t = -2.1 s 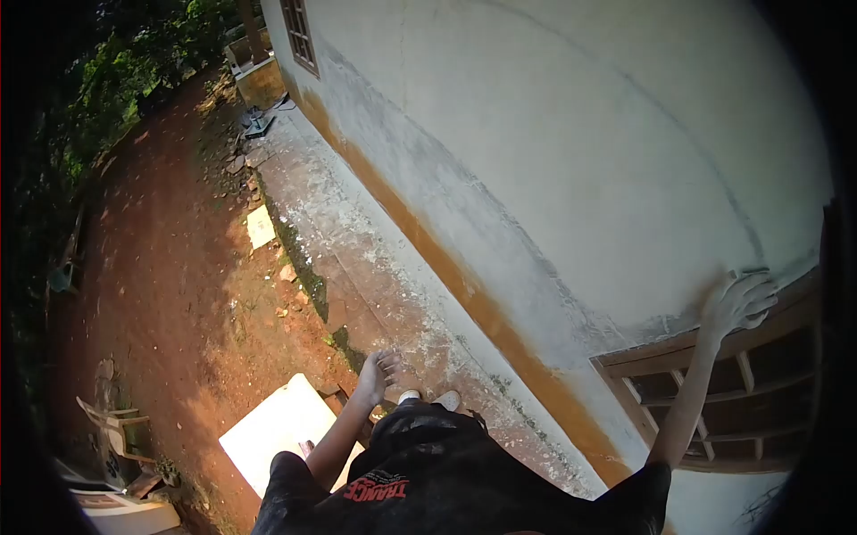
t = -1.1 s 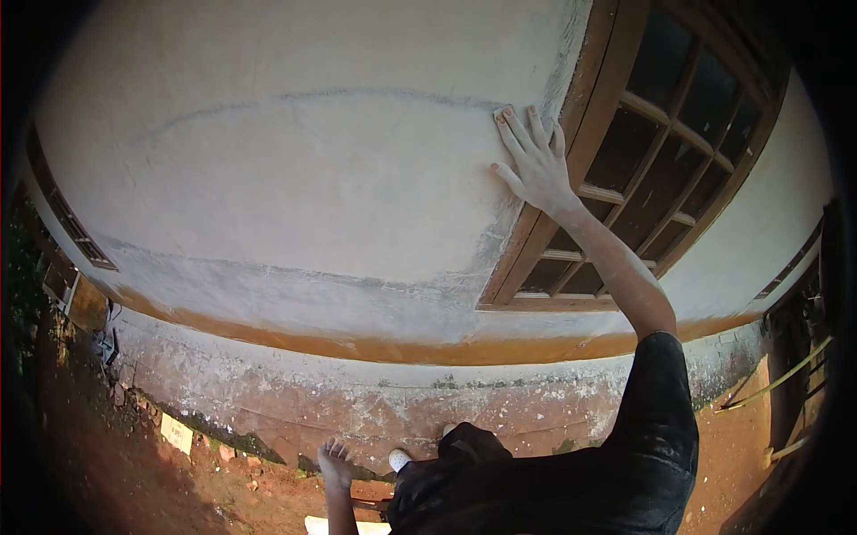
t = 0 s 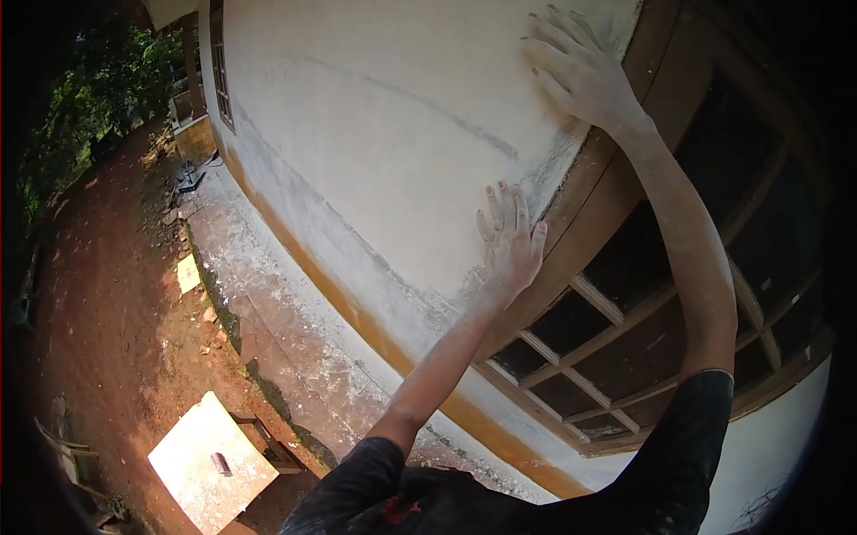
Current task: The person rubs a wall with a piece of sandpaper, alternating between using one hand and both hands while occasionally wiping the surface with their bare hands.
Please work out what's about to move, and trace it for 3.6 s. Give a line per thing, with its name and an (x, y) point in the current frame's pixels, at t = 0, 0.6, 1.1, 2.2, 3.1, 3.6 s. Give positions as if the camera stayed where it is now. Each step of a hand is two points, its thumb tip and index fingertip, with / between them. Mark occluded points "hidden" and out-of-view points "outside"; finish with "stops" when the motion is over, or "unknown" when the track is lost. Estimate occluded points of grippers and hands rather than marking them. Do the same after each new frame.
small piece of sandpaper: (506, 191) (515, 201) (515, 177) (494, 150) (495, 176) (495, 179)
left hand: (535, 224)/(513, 190) (555, 233)/(522, 204) (559, 217)/(514, 178) (552, 208)/(504, 164) (547, 223)/(499, 179) (541, 218)/(493, 176)
right hand: (539, 77)/(529, 44) (539, 45)/(551, 24) (535, 42)/(547, 26) (528, 38)/(540, 23) (527, 39)/(540, 25) (532, 30)/(544, 20)

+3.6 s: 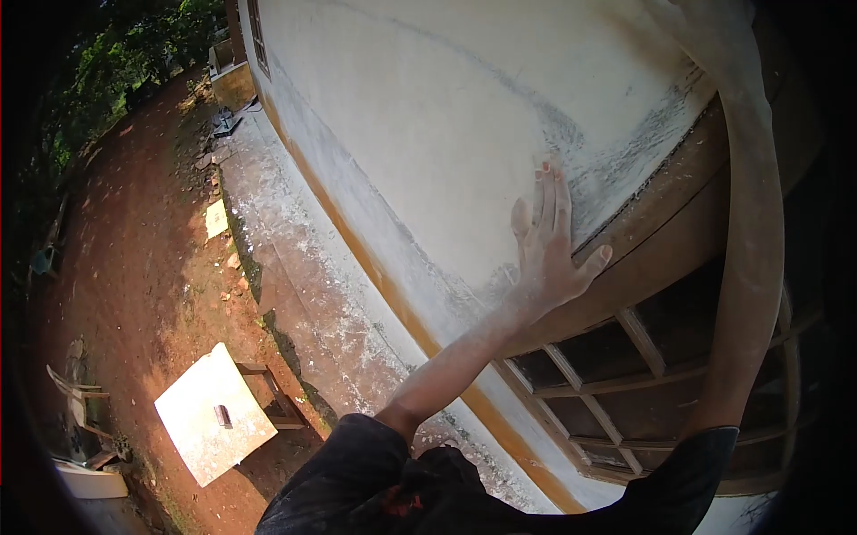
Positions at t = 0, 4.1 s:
small piece of sandpaper: (548, 166) (538, 208)
left hand: (602, 231)/(546, 161) (580, 262)/(541, 192)

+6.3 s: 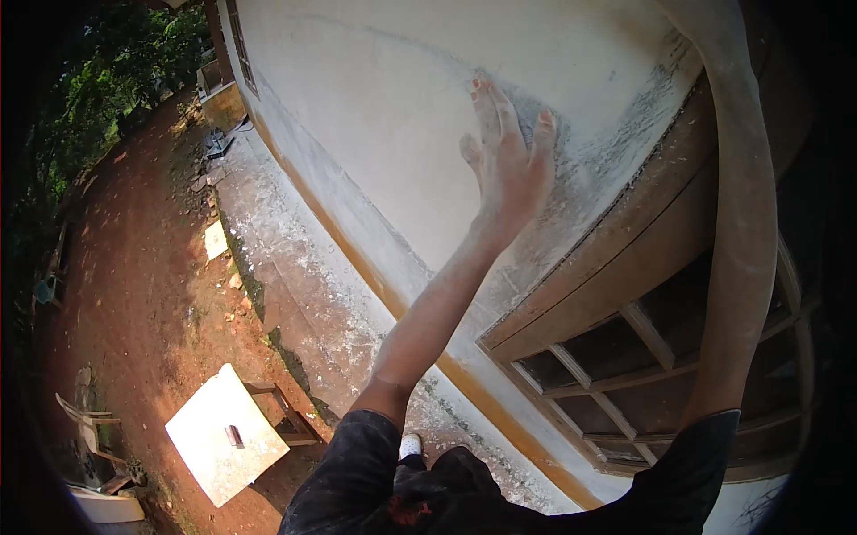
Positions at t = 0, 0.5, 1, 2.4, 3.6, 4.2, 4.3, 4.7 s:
small piece of sandpaper: (481, 84) (441, 54) (518, 126) hidden (521, 244) (500, 115) (502, 127) (490, 115)
left hand: (535, 102)/(468, 83) (533, 99)/(467, 69) (587, 218)/(527, 146) unknown

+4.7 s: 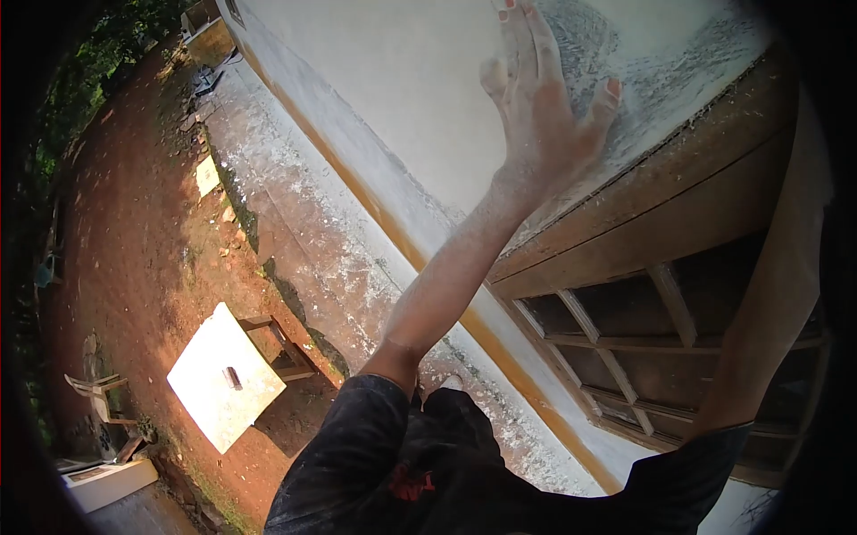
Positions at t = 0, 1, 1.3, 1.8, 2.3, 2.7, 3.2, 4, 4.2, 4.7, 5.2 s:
small piece of sandpaper: (509, 7) outside (505, 21) outside outside (470, 3) (558, 59) outside (569, 33) outside (541, 14)
left hand: (616, 116)/(532, 33) (562, 23)/outside (595, 64)/(497, 10) outside outside (527, 76)/(471, 8) (559, 150)/(544, 49) outside (597, 139)/(564, 36) outside (470, 25)/outside

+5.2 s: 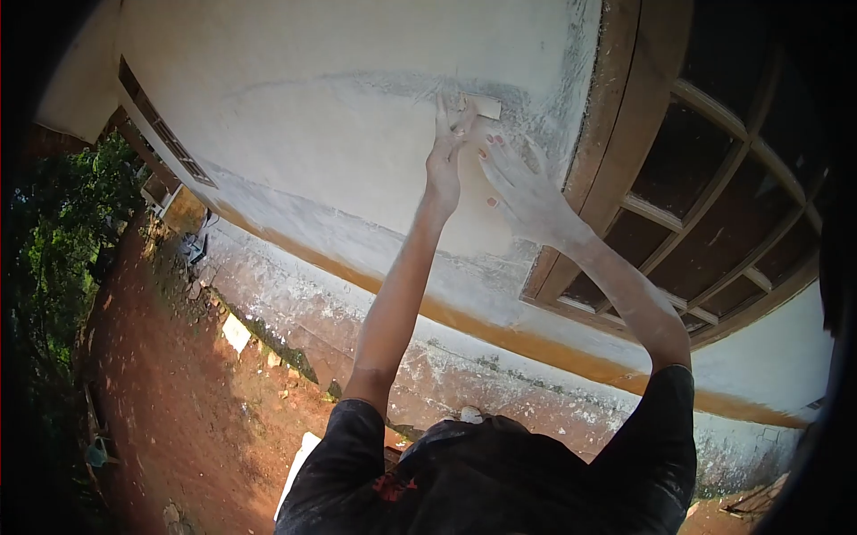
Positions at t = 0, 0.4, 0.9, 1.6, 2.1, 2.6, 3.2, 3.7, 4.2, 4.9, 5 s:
small piece of sandpaper: (486, 107) (489, 120) (556, 144) (543, 144) (543, 150) (546, 152) (548, 154) (546, 153) (543, 151) (457, 124) (487, 160)
left hand: (459, 132)/(440, 97) (429, 134)/(434, 112) (377, 81)/(328, 72) (406, 242)/(426, 228) (386, 149)/(385, 120) (409, 121)/(407, 83) (453, 151)/(455, 112) (467, 228)/(489, 203) (378, 271)/(398, 260) (241, 53)/(231, 34) (252, 53)/(243, 33)
right hand: (493, 194)/(481, 150) (482, 178)/(489, 127) (509, 181)/(549, 151) (500, 148)/(548, 144) (501, 150)/(546, 144) (498, 161)/(543, 149) (510, 171)/(544, 152) (525, 181)/(549, 157) (501, 157)/(540, 145) (430, 141)/(466, 131) (453, 149)/(494, 148)

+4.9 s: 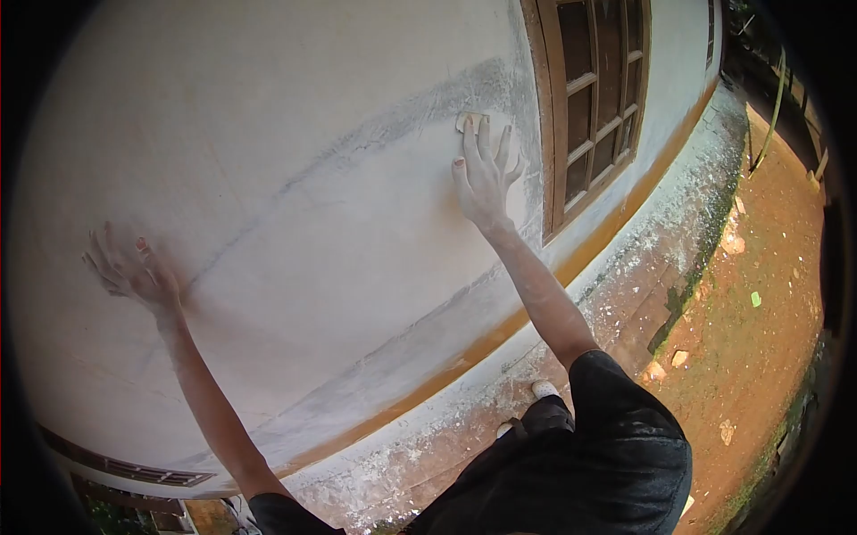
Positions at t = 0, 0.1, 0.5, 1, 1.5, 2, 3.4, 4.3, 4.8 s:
small piece of sandpaper: (470, 122) (516, 128) (484, 113) (519, 119) (523, 118) (507, 115) (476, 127) (455, 121) (387, 159)
left hand: (140, 238)/(105, 222) (154, 232)/(120, 213) (155, 237)/(124, 216) (162, 233)/(131, 213) (161, 234)/(129, 218) (162, 231)/(130, 217) (165, 233)/(136, 222) stops
right hand: (460, 156)/(478, 122) (482, 145)/(503, 120) (470, 141)/(491, 112) (491, 137)/(508, 110) (480, 154)/(495, 120) (472, 153)/(489, 119) (444, 165)/(471, 124) (436, 153)/(465, 119) (379, 194)/(404, 144)

